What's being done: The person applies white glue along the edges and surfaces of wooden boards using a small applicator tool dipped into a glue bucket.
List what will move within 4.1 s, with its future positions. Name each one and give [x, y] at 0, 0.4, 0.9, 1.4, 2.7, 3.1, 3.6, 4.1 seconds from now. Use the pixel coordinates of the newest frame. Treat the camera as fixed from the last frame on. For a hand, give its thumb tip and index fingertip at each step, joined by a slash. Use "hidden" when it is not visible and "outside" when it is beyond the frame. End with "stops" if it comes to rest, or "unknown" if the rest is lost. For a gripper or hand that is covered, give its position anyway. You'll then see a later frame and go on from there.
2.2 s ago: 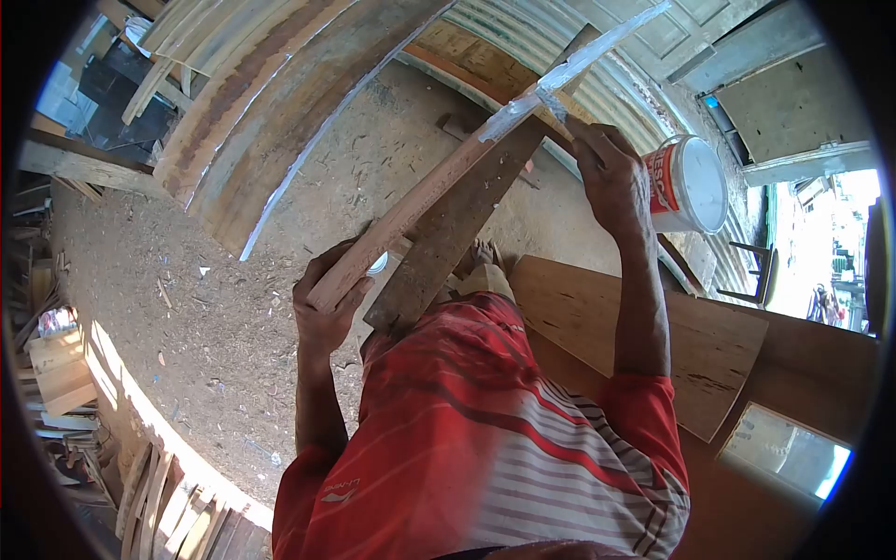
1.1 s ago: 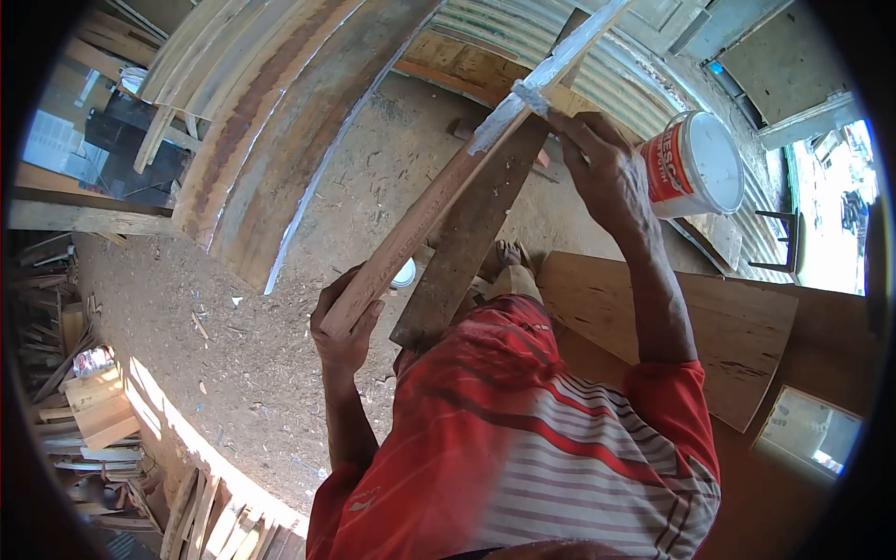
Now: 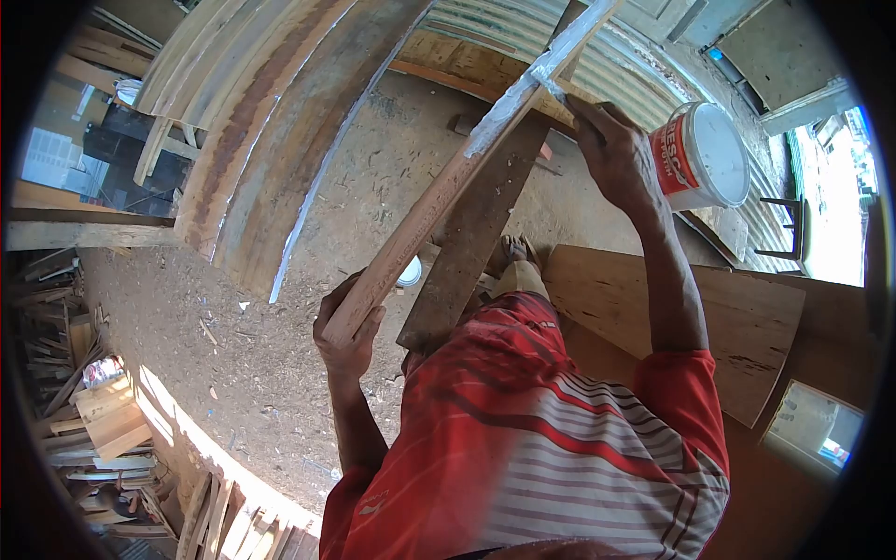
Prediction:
long wooden board: [473, 148] [474, 147] [473, 147] [472, 147] [472, 148] [471, 150] [468, 155] [457, 162]
small flat glue applicator: [560, 95] [567, 89] [569, 76] [552, 83] [571, 75] [524, 122] [468, 193] [490, 202]
right hand: [583, 124]/[573, 100] [588, 119]/[580, 95] [590, 101]/[582, 82] [576, 111]/[565, 88] [592, 101]/[585, 80] [551, 149]/[540, 123] [505, 226]/[485, 194] [512, 239]/[499, 208]

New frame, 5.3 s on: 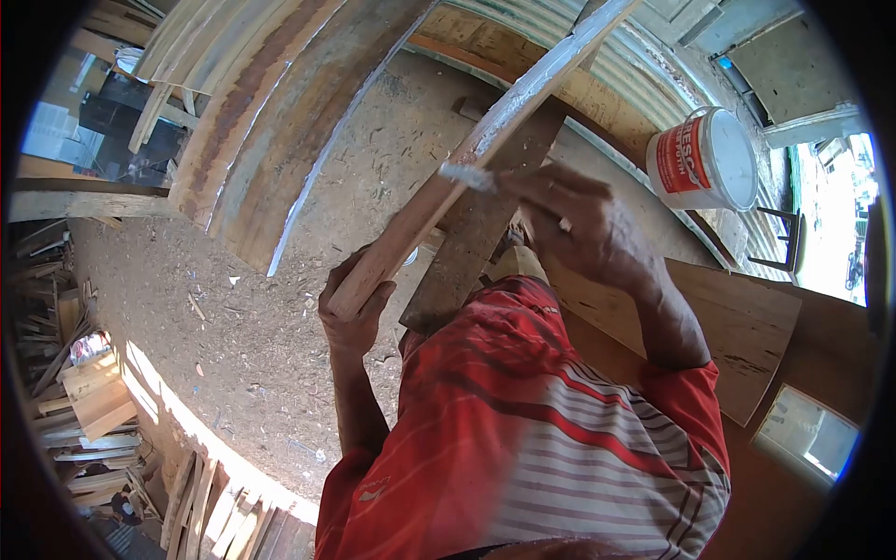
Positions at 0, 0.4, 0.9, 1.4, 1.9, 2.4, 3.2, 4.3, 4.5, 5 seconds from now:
long wooden board: [483, 140] [490, 144] [479, 162] [484, 153] [486, 147] [489, 143] [493, 137] [494, 138] [495, 138] [497, 132]
small flat glue applicator: [483, 181] [592, 57] [502, 123] [567, 103] [560, 113] [556, 128] [533, 149] [521, 167] [570, 110] [594, 81]
right hand: [537, 208]/[513, 178] [616, 61]/[623, 57] [534, 106]/[575, 104] [587, 143]/[583, 115] [583, 160]/[573, 126] [579, 157]/[569, 128] [559, 185]/[550, 155] [559, 197]/[543, 169] [594, 143]/[583, 113] [612, 119]/[605, 92]

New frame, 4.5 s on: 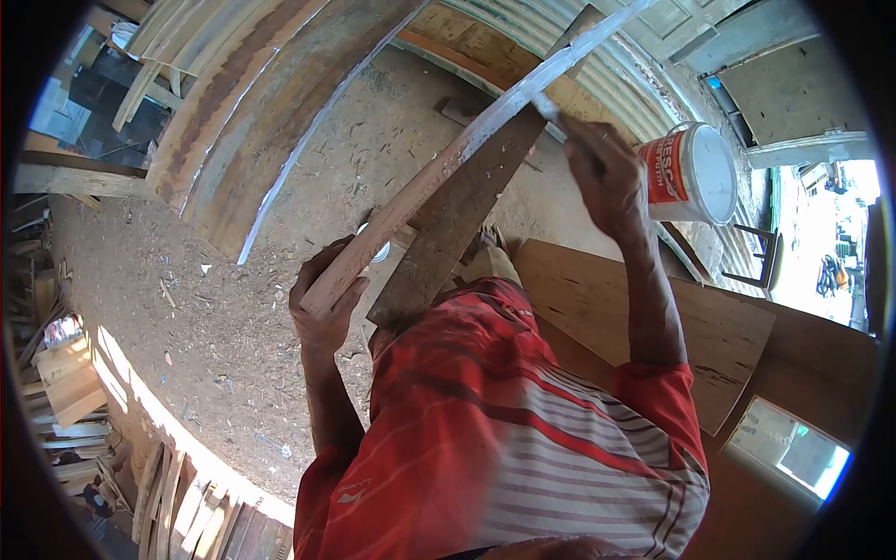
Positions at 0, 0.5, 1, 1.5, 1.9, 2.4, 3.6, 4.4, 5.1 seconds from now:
long wooden board: [473, 137] [477, 131] [477, 133] [497, 97] hidden hidden [468, 122] [445, 151] [384, 193]
small flat glue applicator: [552, 113] [578, 87] [531, 146] [729, 162] [692, 166] hidden [730, 173] [447, 191] [432, 188]
left hand: [365, 279]/[338, 243] [365, 281]/[337, 246] [364, 277]/[335, 245] [336, 286]/[319, 264] unknown
right hand: [573, 148]/[564, 117] [593, 126]/[588, 99] [573, 178]/[558, 146] [735, 171]/[732, 165] [703, 171]/[698, 175] [678, 165]/[675, 167] [745, 194]/[736, 188] [486, 225]/[467, 197] [459, 225]/[441, 197]

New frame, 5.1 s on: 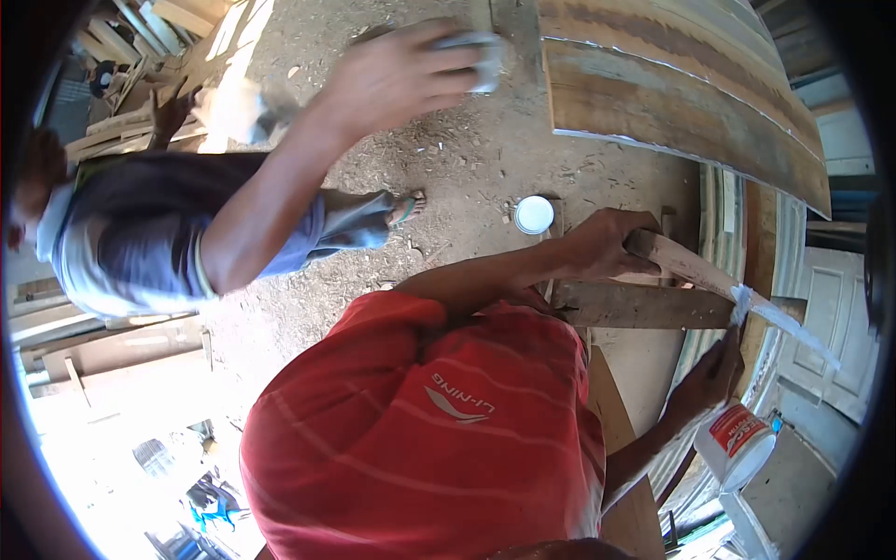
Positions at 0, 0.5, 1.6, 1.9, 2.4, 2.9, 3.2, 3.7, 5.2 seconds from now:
long wooden board: [735, 291] [739, 294] [748, 295] [754, 303] [755, 304] [756, 300] [748, 303] [754, 297] [756, 298]
small flat glue applicator: [738, 316] [750, 339] [795, 349] [757, 334] [754, 322] [765, 327] [758, 335] [775, 321] [784, 336]
left hand: [651, 273]/[653, 236] [651, 272]/[658, 240] [656, 270]/[665, 240] [661, 277]/[670, 245] [659, 277]/[664, 244] [658, 272]/[664, 239] [652, 275]/[659, 243] [655, 266]/[662, 233] [662, 268]/[665, 233]
right hand: [721, 345]/[736, 325] [730, 360]/[751, 348] [785, 367]/[796, 337] [749, 361]/[756, 356] [745, 347]/[755, 345] [753, 347]/[760, 346] [750, 354]/[754, 352] [766, 345]/[770, 343] [772, 358]/[779, 349]

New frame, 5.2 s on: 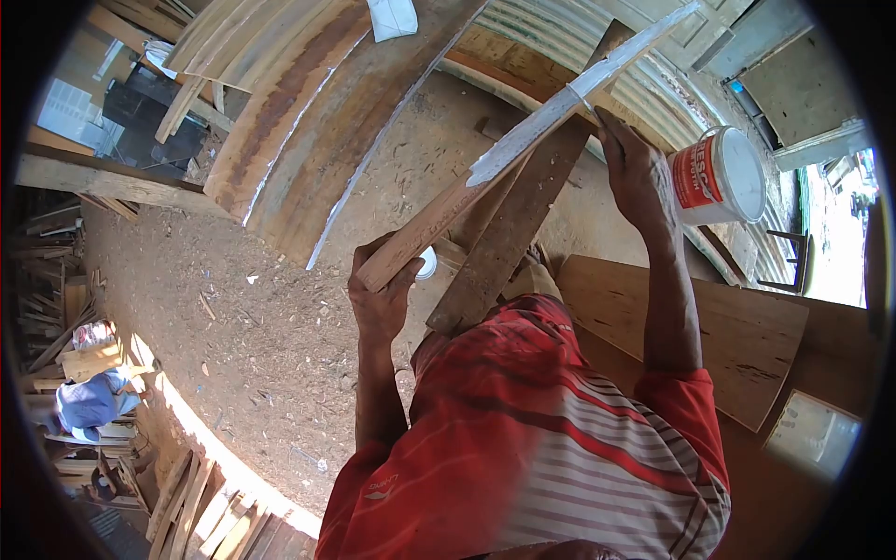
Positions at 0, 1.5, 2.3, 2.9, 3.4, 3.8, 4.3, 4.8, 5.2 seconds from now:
long wooden board: [521, 137] [498, 181] [502, 174] [506, 168] [501, 179] [508, 172] [514, 166] [524, 154] [524, 155]
small flat glue applicator: [588, 106] [471, 201] [470, 244] [487, 227] [467, 257] [459, 255] [535, 183] [579, 139] [563, 139]
left hand: [422, 260]/[395, 238] [430, 273]/[407, 252] [431, 272]/[408, 251] [428, 269]/[405, 249] [432, 276]/[406, 249] [432, 281]/[408, 252] [431, 275]/[407, 250] stops
right hand: [605, 136]/[603, 118] [494, 190]/[508, 179] [515, 266]/[494, 242] [520, 253]/[505, 225] [502, 285]/[483, 262] [499, 282]/[478, 259] [553, 215]/[541, 186] [596, 174]/[591, 147] [583, 170]/[576, 143]

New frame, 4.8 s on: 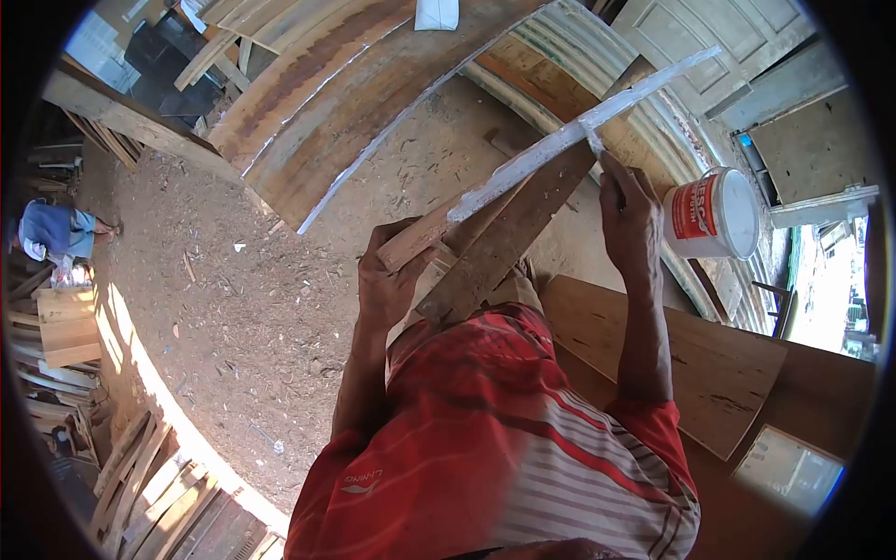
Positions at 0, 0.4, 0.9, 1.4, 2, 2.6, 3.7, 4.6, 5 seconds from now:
small flat glue applicator: [596, 146] [582, 143] [513, 192] [625, 126] [657, 107] [646, 111] hidden [750, 176] [655, 151]
right hand: [608, 181]/[606, 155] [596, 174]/[593, 149] [530, 241]/[523, 208] [636, 156]/[635, 136] [665, 129]/[663, 112] [657, 133]/[656, 121] [709, 211]/[710, 206] [764, 199]/[756, 195] [671, 172]/[658, 166]

